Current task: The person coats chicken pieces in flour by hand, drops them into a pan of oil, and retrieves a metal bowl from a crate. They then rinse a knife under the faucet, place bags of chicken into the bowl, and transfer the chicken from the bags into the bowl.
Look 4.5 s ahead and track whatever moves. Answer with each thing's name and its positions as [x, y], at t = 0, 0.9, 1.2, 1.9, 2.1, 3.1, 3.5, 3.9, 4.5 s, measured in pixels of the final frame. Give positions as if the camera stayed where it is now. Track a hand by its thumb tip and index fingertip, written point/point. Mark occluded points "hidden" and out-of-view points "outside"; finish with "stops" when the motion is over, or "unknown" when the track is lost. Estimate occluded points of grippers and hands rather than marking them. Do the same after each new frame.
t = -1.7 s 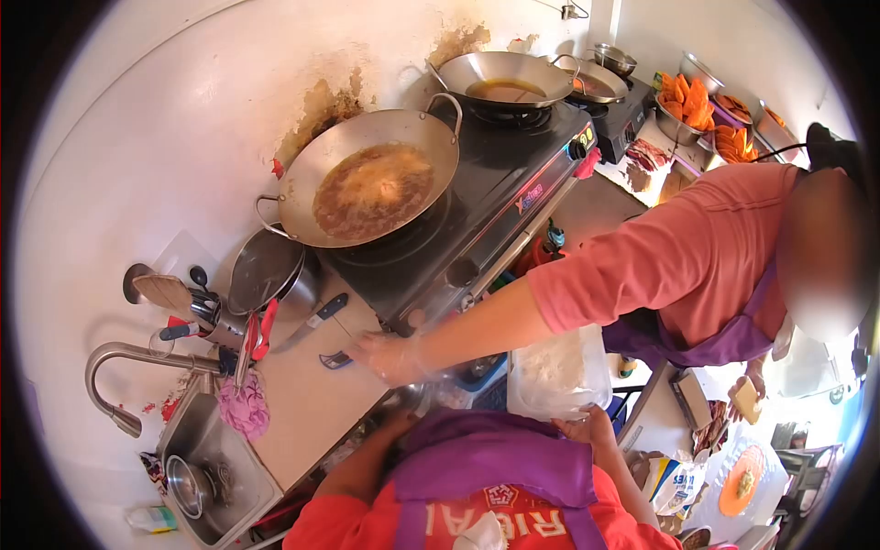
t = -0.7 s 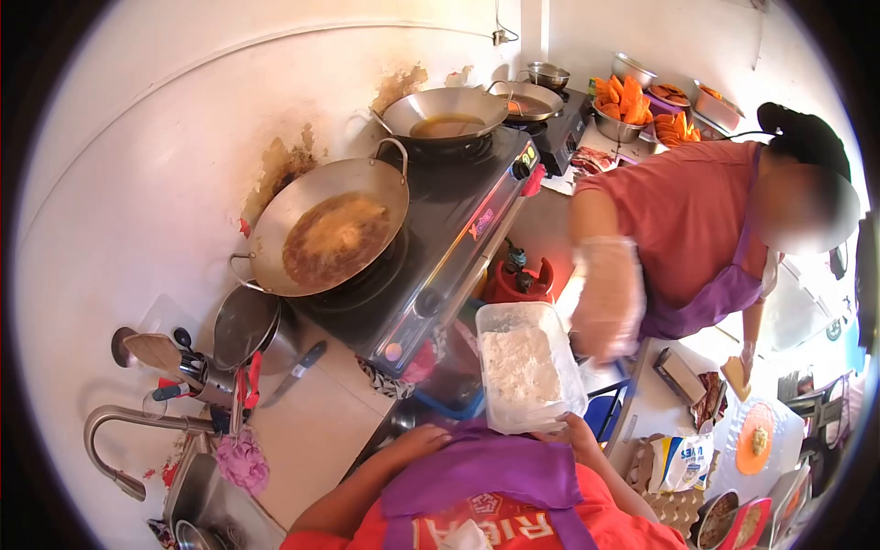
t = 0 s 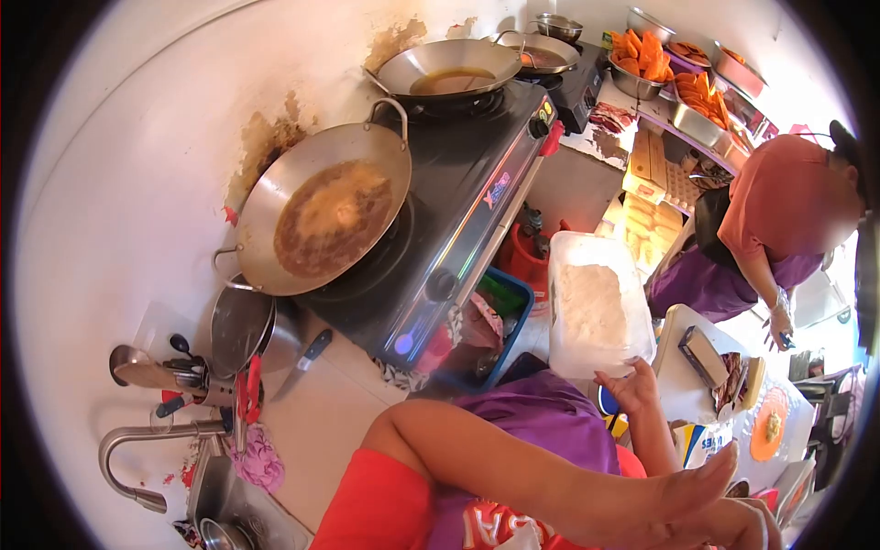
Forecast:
clear plastic tub of flour: [597, 307] [659, 199] [652, 167] [649, 160] stops
right hand: [630, 359]/[618, 350] [672, 223]/[665, 225] [666, 181]/[662, 185] [595, 293]/[594, 293] [585, 321]/[574, 320] [487, 404]/[482, 396] [486, 391]/[479, 385] [468, 442]/[466, 432] [462, 519]/[465, 509]

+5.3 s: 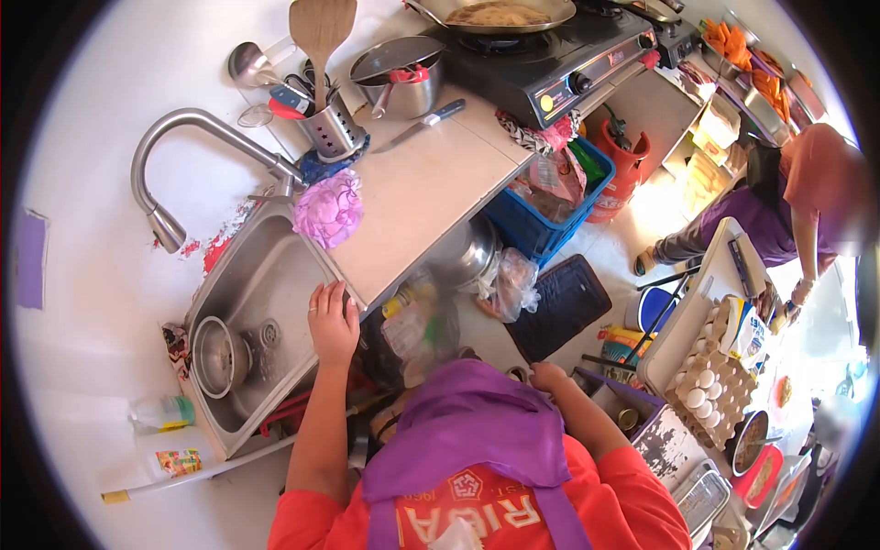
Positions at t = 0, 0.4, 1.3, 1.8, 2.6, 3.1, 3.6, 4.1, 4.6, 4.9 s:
large steel bowl: [463, 253] [463, 253] [463, 253] [463, 253] [463, 253] [463, 253] [461, 243] [440, 255] stops
left hand: [349, 302]/[342, 285] [348, 302]/[341, 286] [347, 303]/[337, 284] [349, 302]/[342, 285] [489, 310]/[487, 289] [438, 248]/[427, 249] unknown
right hand: [532, 377]/[532, 370] [549, 382]/[552, 374] [613, 412]/[616, 407] [616, 422]/[623, 413] [523, 318]/[523, 318] [504, 259]/[505, 261] [501, 254]/[504, 255] [495, 264]/[496, 268] stops

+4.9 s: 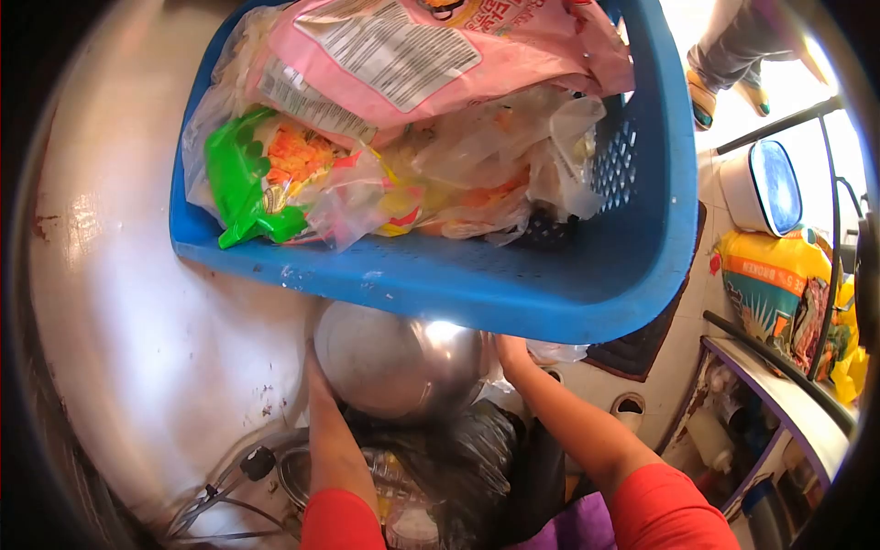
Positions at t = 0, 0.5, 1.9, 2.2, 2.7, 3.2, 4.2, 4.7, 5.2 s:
large steel bowl: [399, 355] [407, 361] [510, 408] [598, 444] hidden hidden hidden hidden hidden
large steel bowl: hidden hidden [513, 432] [600, 465] hidden hidden hidden hidden hidden
left hand: [311, 340]/[331, 336] [316, 350]/[336, 345] [375, 395]/[395, 389] [413, 439]/[431, 436] unknown
right hand: [489, 316]/[489, 314] [497, 315]/[494, 310] [661, 406]/[641, 397] [758, 455]/[739, 440] unknown

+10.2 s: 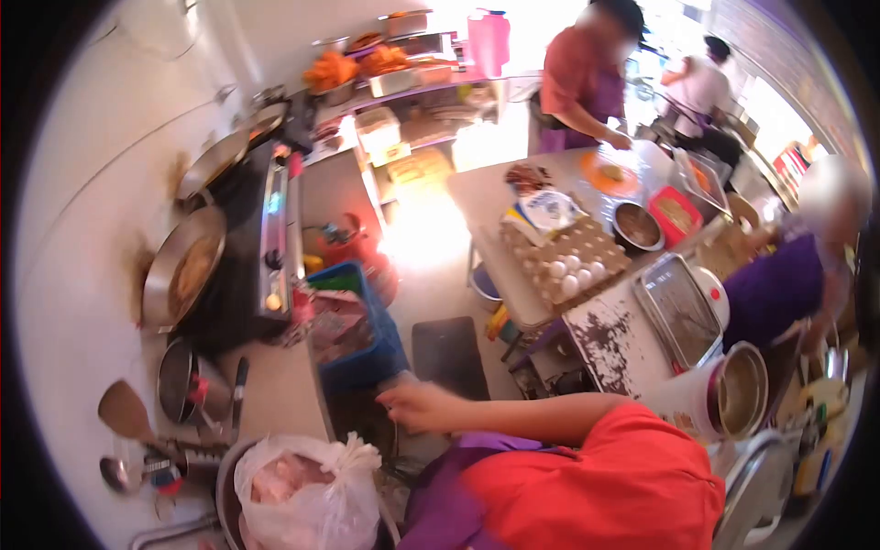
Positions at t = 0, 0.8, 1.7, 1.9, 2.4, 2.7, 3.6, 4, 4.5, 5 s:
knife with a dark blue handle: [238, 393] [238, 393] [237, 441] [199, 542] outside outside outside outside outside outside

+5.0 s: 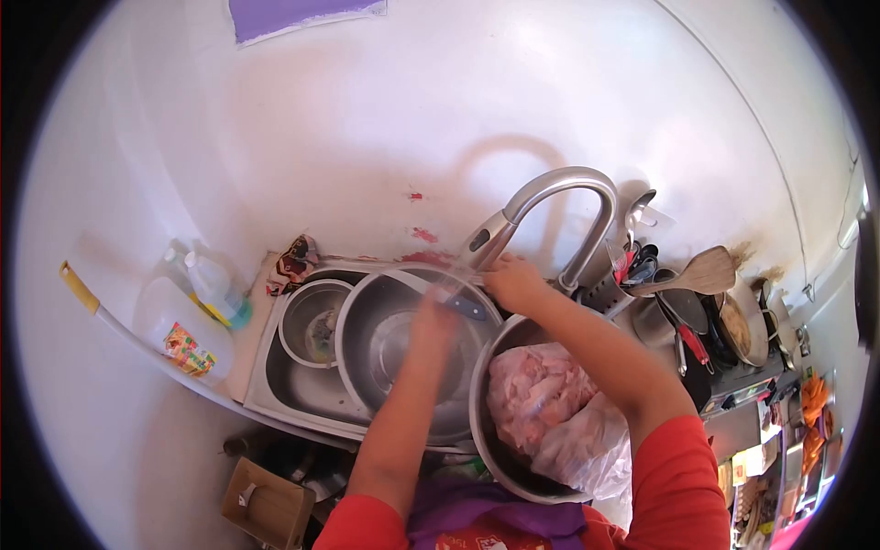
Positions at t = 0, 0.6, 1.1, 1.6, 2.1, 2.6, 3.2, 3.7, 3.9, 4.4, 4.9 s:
white knotted plastic bag of chicken: [586, 450] [586, 450] [586, 450] [586, 450] [586, 450] [586, 450] [586, 450] [586, 450] [598, 433] [585, 420] [584, 413]
knife with a dark blue handle: [437, 293] [451, 292] [478, 313] [535, 340] [706, 516] outside outside hidden hidden hidden hidden
left hand: [434, 287]/[442, 284] [444, 284]/[449, 283] [405, 286]/[414, 289] [425, 305]/[429, 302] [532, 352]/[530, 337] [593, 390]/[592, 374] [514, 322]/[515, 306] [572, 331]/[572, 309] [664, 397]/[668, 374] [668, 385]/[666, 375] [658, 361]/[656, 358]
right hand: [486, 292]/[487, 286] [474, 298]/[477, 301] [494, 327]/[506, 330] [552, 347]/[551, 340] [690, 539]/[706, 529] unknown

